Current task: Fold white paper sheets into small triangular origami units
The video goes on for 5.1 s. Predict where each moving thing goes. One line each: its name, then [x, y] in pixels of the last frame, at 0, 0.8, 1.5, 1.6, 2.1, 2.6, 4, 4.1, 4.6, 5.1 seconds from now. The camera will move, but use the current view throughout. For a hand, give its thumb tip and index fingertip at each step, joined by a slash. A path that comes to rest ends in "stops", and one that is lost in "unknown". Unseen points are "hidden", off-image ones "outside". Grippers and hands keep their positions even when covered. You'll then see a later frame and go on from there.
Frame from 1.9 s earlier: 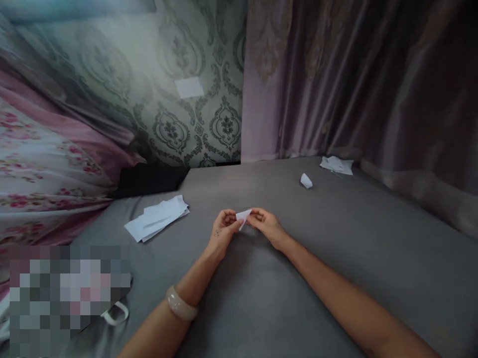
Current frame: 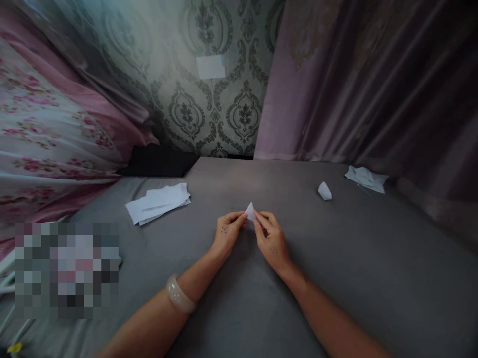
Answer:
white folded paper origami unit: [250, 213] [252, 214] [256, 216] [257, 217] [257, 221] [255, 227] [249, 224] stops
left hand: [249, 215]/[250, 214] [249, 216]/[251, 216] [253, 220]/[255, 222] [255, 221]/[256, 223] [254, 220]/[256, 224] [257, 229]/[255, 234] [252, 217]/[251, 220] [252, 216]/[250, 220] [252, 216]/[250, 222] [254, 217]/[252, 218]
right hand: [258, 222]/[252, 211] [261, 218]/[254, 213] [258, 216]/[255, 217] [258, 215]/[256, 218] [260, 219]/[257, 223] [260, 223]/[257, 229] [252, 219]/[247, 222] [251, 220]/[246, 224] [247, 223]/[243, 234] [244, 229]/[242, 240]

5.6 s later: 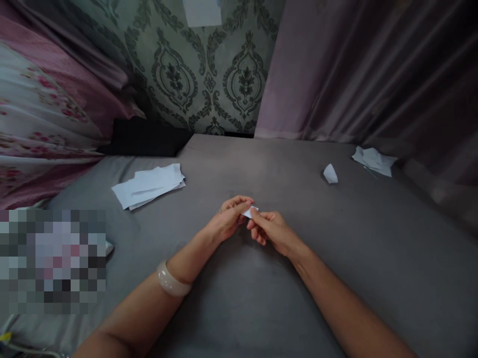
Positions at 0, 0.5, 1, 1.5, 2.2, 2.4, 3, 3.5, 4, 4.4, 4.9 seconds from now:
white folded paper origami unit: [249, 212] [251, 211] [254, 211] [253, 213] [255, 213] [255, 214] [255, 214] [253, 214] [253, 220] [251, 223] [256, 217]
left hand: [254, 201]/[251, 203] [251, 200]/[254, 211] [255, 208]/[254, 209] [256, 209]/[254, 207] [253, 216]/[260, 215] [251, 217]/[259, 216] [252, 218]/[260, 216] [252, 219]/[257, 216] [255, 219]/[255, 217] [253, 221]/[254, 219] [249, 221]/[249, 222]
right hand: [250, 208]/[250, 228] [255, 210]/[251, 214] [257, 209]/[254, 209] [257, 210]/[254, 206] [260, 214]/[255, 212] [260, 215]/[256, 214] [259, 215]/[256, 214] [259, 214]/[256, 214] [261, 215]/[255, 214] [259, 219]/[257, 221] [266, 213]/[264, 217]

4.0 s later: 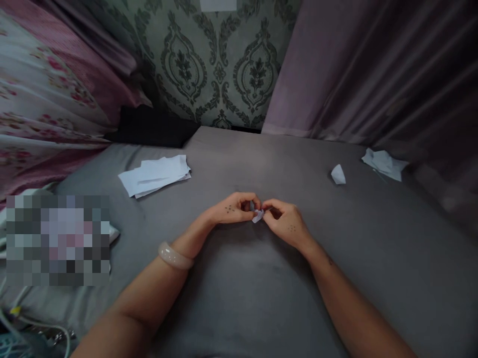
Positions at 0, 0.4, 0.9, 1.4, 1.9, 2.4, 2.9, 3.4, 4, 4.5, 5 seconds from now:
white folded paper origami unit: [258, 216] [256, 219] [261, 213] [261, 213] [261, 207] [260, 210] [258, 213] [258, 206] [255, 185] [250, 190] [251, 196]
left hand: [260, 215]/[260, 213] [258, 217]/[259, 215] [254, 216]/[254, 217] [255, 217]/[254, 217] [255, 209]/[249, 209] [258, 205]/[246, 203] [256, 206]/[245, 205] [257, 200]/[246, 197] [256, 190]/[256, 193] [249, 190]/[248, 194] [248, 189]/[244, 199]
right hand: [266, 211]/[260, 210] [264, 215]/[262, 218] [272, 210]/[270, 213] [274, 215]/[267, 217] [273, 211]/[270, 214] [267, 209]/[269, 217] [263, 212]/[271, 217] [262, 206]/[271, 207] [259, 193]/[265, 193] [244, 201]/[245, 203] [244, 208]/[247, 214]

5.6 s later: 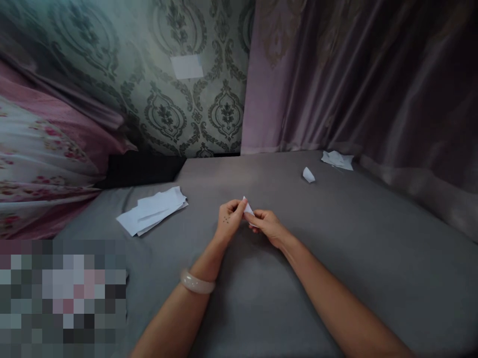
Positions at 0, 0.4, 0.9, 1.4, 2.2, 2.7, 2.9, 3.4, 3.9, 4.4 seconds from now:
white folded paper origami unit: [248, 208] [245, 213] [243, 212] [251, 207] [250, 210] [253, 216] [253, 217] [253, 223] stops
left hand: [248, 199]/[248, 212] [244, 198]/[236, 214] [240, 195]/[235, 211] [247, 199]/[245, 199] [249, 205]/[249, 203] [255, 211]/[256, 213] [252, 213]/[252, 219] [248, 223]/[249, 227] [250, 222]/[249, 226] [249, 222]/[250, 222]
right hand: [244, 214]/[246, 222] [243, 219]/[241, 225] [245, 218]/[246, 230] [252, 216]/[253, 226] [254, 211]/[251, 213] [255, 211]/[252, 215] [254, 214]/[252, 218] [255, 223]/[255, 226] [254, 217]/[251, 213] [251, 213]/[248, 216]

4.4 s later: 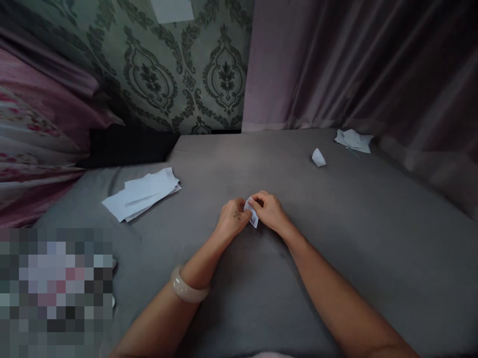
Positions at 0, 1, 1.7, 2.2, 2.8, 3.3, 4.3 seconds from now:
white folded paper origami unit: [252, 213] [243, 194] [248, 198] [244, 199] [242, 199] [242, 200] [309, 154]
left hand: [248, 210]/[250, 210] [237, 194]/[238, 185] [242, 199]/[245, 191] [240, 200]/[241, 193] [239, 195]/[242, 195] [240, 189]/[241, 200] [243, 184]/[243, 196]
right hand: [250, 201]/[247, 203] [248, 204]/[244, 209] [257, 202]/[254, 205] [255, 202]/[252, 193] [250, 208]/[246, 211] [248, 215]/[244, 217] [311, 165]/[307, 161]

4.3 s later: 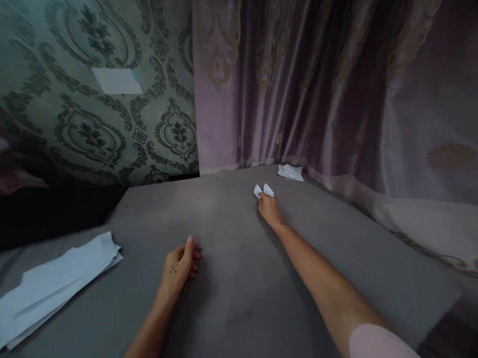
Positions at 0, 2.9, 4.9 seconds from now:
white paper sheet: [69, 266] [54, 284] [104, 224]
left hand: [196, 236]/[200, 248] [127, 255]/[136, 240] [84, 243]/[96, 241]

